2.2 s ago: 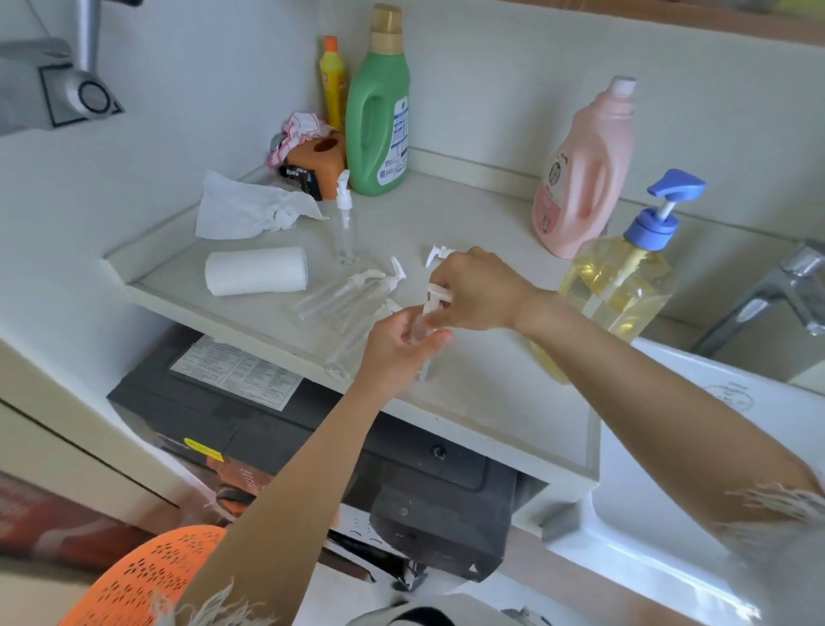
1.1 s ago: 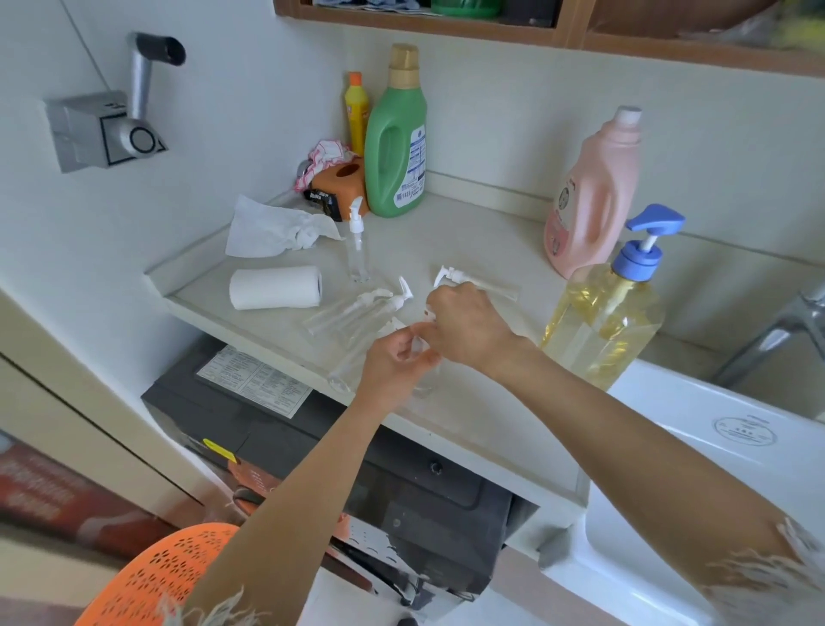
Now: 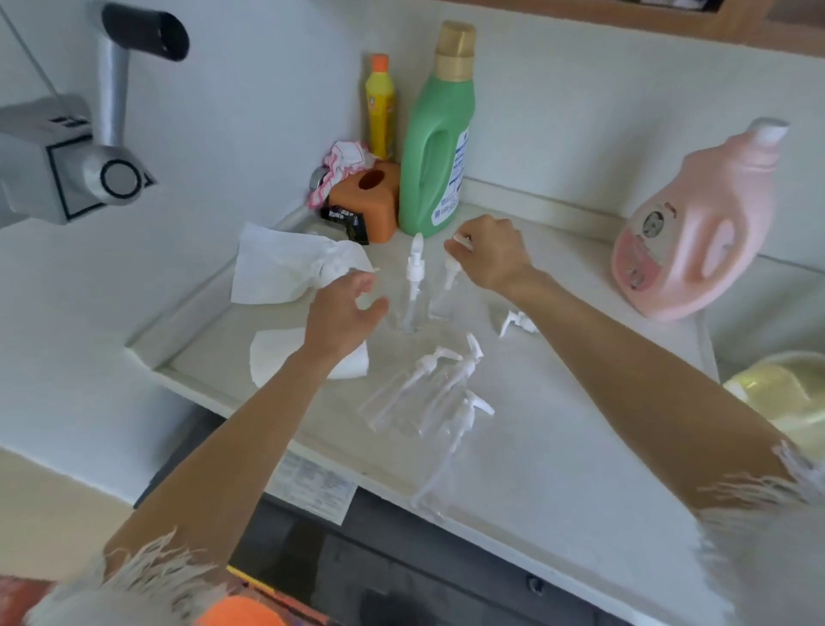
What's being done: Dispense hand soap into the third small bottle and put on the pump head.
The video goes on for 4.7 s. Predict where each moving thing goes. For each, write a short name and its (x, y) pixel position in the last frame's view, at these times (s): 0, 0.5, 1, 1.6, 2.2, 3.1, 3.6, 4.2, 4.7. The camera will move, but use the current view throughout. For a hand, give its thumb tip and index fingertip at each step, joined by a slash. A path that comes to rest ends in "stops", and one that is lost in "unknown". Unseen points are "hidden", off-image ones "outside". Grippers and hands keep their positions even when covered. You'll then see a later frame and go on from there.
small clear plastic bottle: hidden (582, 339) (565, 408) (617, 442) (628, 426) (617, 454) (627, 468) (677, 485) (824, 411)
white pump head with tube: (518, 321) (528, 324) (536, 319) (601, 358) (594, 361) (589, 363) (531, 301) (550, 376) hidden
left hand: (384, 299)/(376, 283) (405, 305)/(402, 286) (547, 323)/(566, 326) (604, 352)/(624, 360) (605, 354)/(620, 359) (596, 360)/(610, 364) (540, 288)/(538, 303) (564, 381)/(537, 360) outside
right hand: (452, 237)/(469, 253) (553, 352)/(551, 321) (535, 388)/(531, 396) (626, 427)/(598, 403) (660, 439)/(630, 417) (642, 499)/(619, 426) (631, 510)/(640, 462) (651, 516)/(675, 469) (797, 474)/(800, 422)

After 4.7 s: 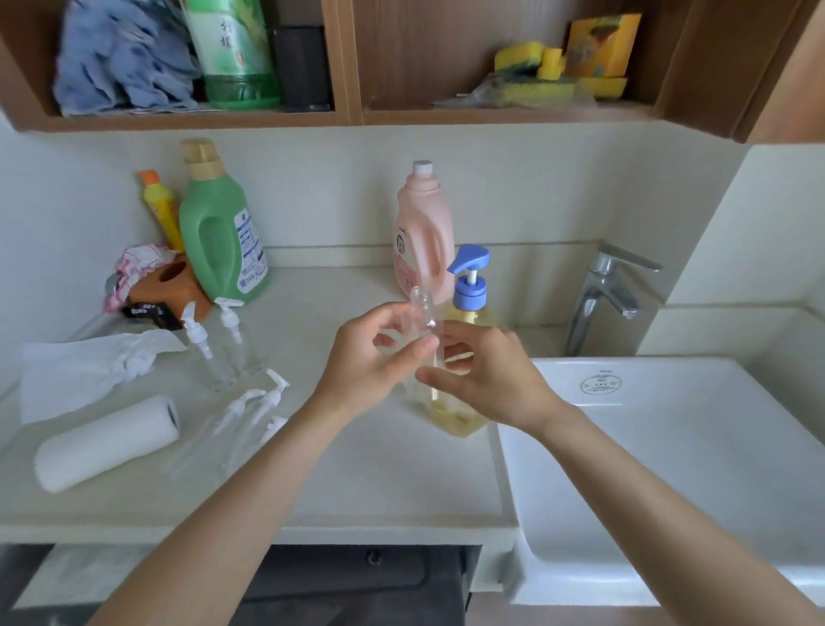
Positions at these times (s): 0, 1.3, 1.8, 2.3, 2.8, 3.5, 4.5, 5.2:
small clear plastic bottle: (421, 329) (432, 306) (427, 325) (434, 309) (428, 325) (428, 311) stops
left hand: (432, 338)/(428, 313) (456, 305)/(436, 296) (445, 318)/(429, 306) (455, 307)/(437, 302) (450, 321)/(427, 314) (458, 314)/(425, 299) (450, 316)/(427, 303) (445, 311)/(431, 297)
right hand: (417, 373)/(418, 341) (480, 253)/(448, 261) (485, 280)/(454, 278) (493, 250)/(458, 256) (485, 285)/(456, 282) (485, 260)/(453, 261) (484, 264)/(456, 266) (493, 250)/(461, 252)

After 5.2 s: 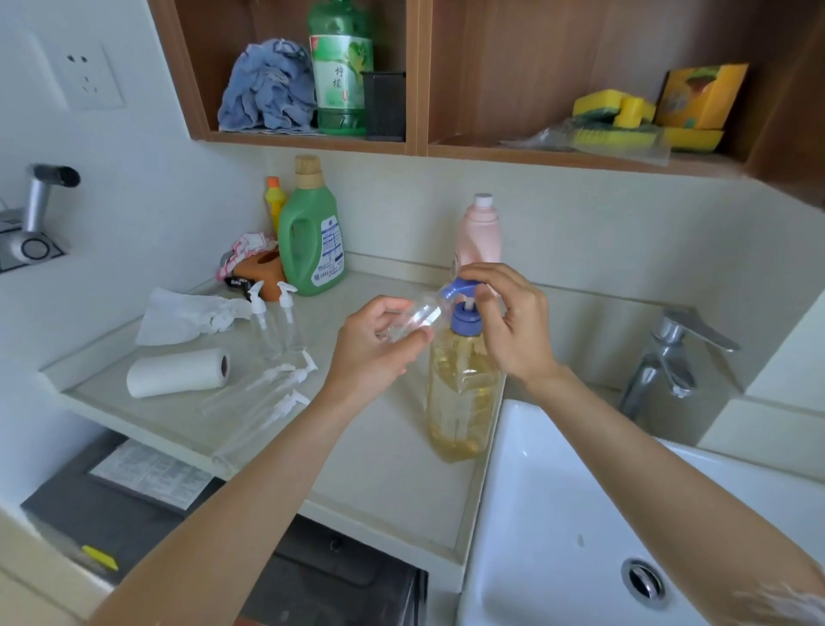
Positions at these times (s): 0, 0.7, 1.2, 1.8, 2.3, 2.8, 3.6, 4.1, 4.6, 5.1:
small clear plastic bottle: (414, 319) (414, 335) (413, 323) (409, 325) (413, 337) (409, 330) (415, 338) (413, 344) (416, 354) (413, 335)
left hand: (429, 326)/(419, 310) (430, 340)/(416, 326) (437, 343)/(411, 311) (429, 350)/(400, 320) (423, 354)/(410, 337) (412, 345)/(405, 335) (405, 332)/(416, 339) (400, 329)/(418, 340) (404, 340)/(422, 348) (400, 324)/(420, 338)
right hand: (485, 278)/(461, 276) (482, 308)/(456, 297) (477, 292)/(453, 280) (477, 286)/(447, 285) (475, 318)/(449, 296) (478, 285)/(457, 279) (481, 292)/(457, 283) (480, 302)/(452, 295) (481, 309)/(458, 300) (494, 275)/(463, 281)

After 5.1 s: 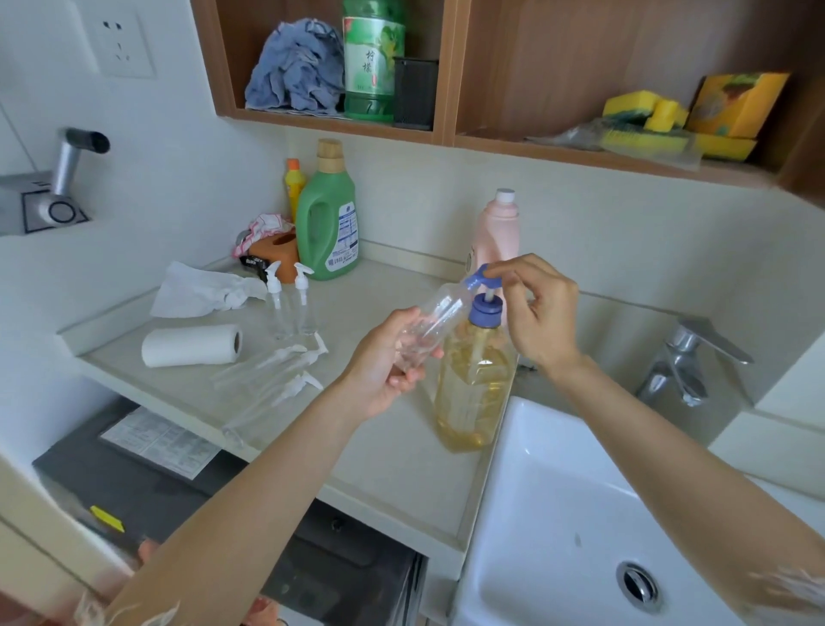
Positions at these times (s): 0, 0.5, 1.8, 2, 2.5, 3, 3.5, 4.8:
small clear plastic bottle: (432, 323) (428, 335) (432, 324) (430, 336) (432, 319) (428, 328) (434, 327) (500, 313)
left hand: (420, 311)/(439, 326) (417, 319)/(436, 334) (422, 311)/(437, 326) (425, 320)/(435, 332) (419, 305)/(437, 322) (415, 311)/(432, 326) (422, 315)/(440, 331) (534, 365)/(500, 319)
right hand: (519, 268)/(486, 273) (507, 296)/(478, 291) (504, 280)/(477, 275) (498, 295)/(472, 289) (509, 271)/(480, 272) (500, 298)/(471, 290) (508, 289)/(474, 282) (492, 243)/(493, 238)

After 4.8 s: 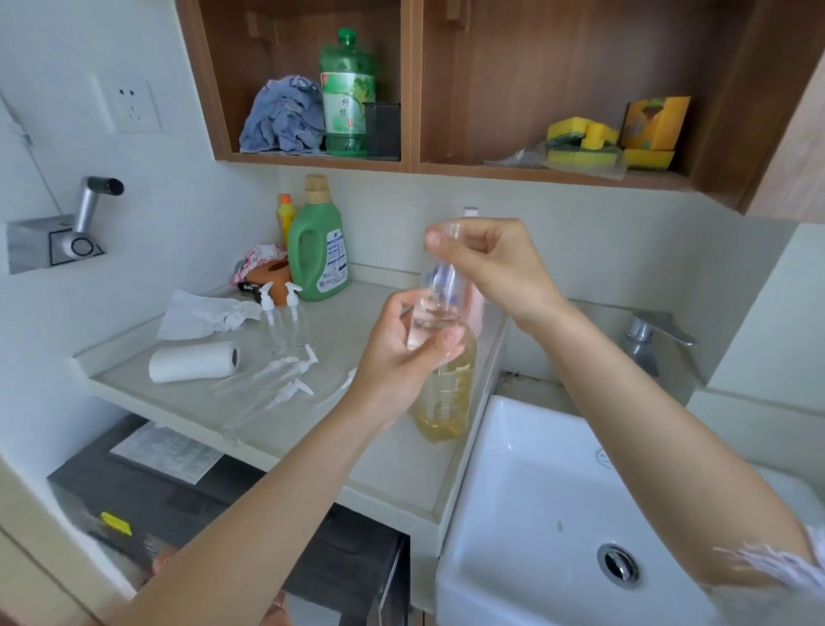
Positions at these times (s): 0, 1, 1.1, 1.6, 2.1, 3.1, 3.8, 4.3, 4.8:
small clear plastic bottle: (437, 294) (430, 287) (419, 297) (397, 325) (402, 319) (394, 310) (387, 307) (392, 318) (386, 299)
left hand: (466, 334)/(441, 301) (456, 335)/(456, 319) (440, 334)/(438, 322) (403, 353)/(406, 339) (407, 340)/(404, 337) (401, 324)/(403, 308) (391, 321)/(394, 304) (395, 327)/(400, 314) (392, 308)/(398, 295)
right hand: (424, 239)/(425, 236) (412, 278)/(415, 262) (429, 264)/(425, 251) (451, 285)/(441, 271) (457, 287)/(440, 270) (461, 276)/(442, 274) (457, 275)/(441, 272) (453, 294)/(439, 289) (453, 265)/(439, 270)

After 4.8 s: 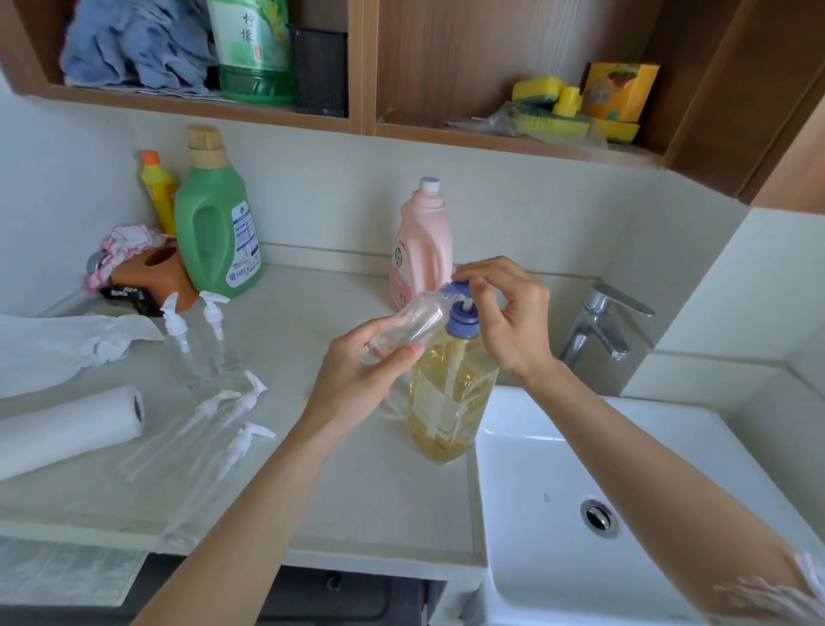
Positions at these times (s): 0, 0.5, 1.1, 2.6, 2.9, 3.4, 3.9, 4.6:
left hand: (423, 341)/(420, 319) (415, 347)/(412, 331) (420, 339)/(419, 318) (426, 335)/(424, 312) (422, 336)/(421, 314) (425, 342)/(414, 324) (411, 337)/(420, 341) (436, 361)/(417, 339)
right hand: (484, 274)/(457, 277) (483, 316)/(451, 298) (486, 294)/(456, 290) (497, 273)/(460, 280) (493, 284)/(459, 282) (498, 304)/(458, 288) (496, 299)/(461, 291) (492, 278)/(458, 283)

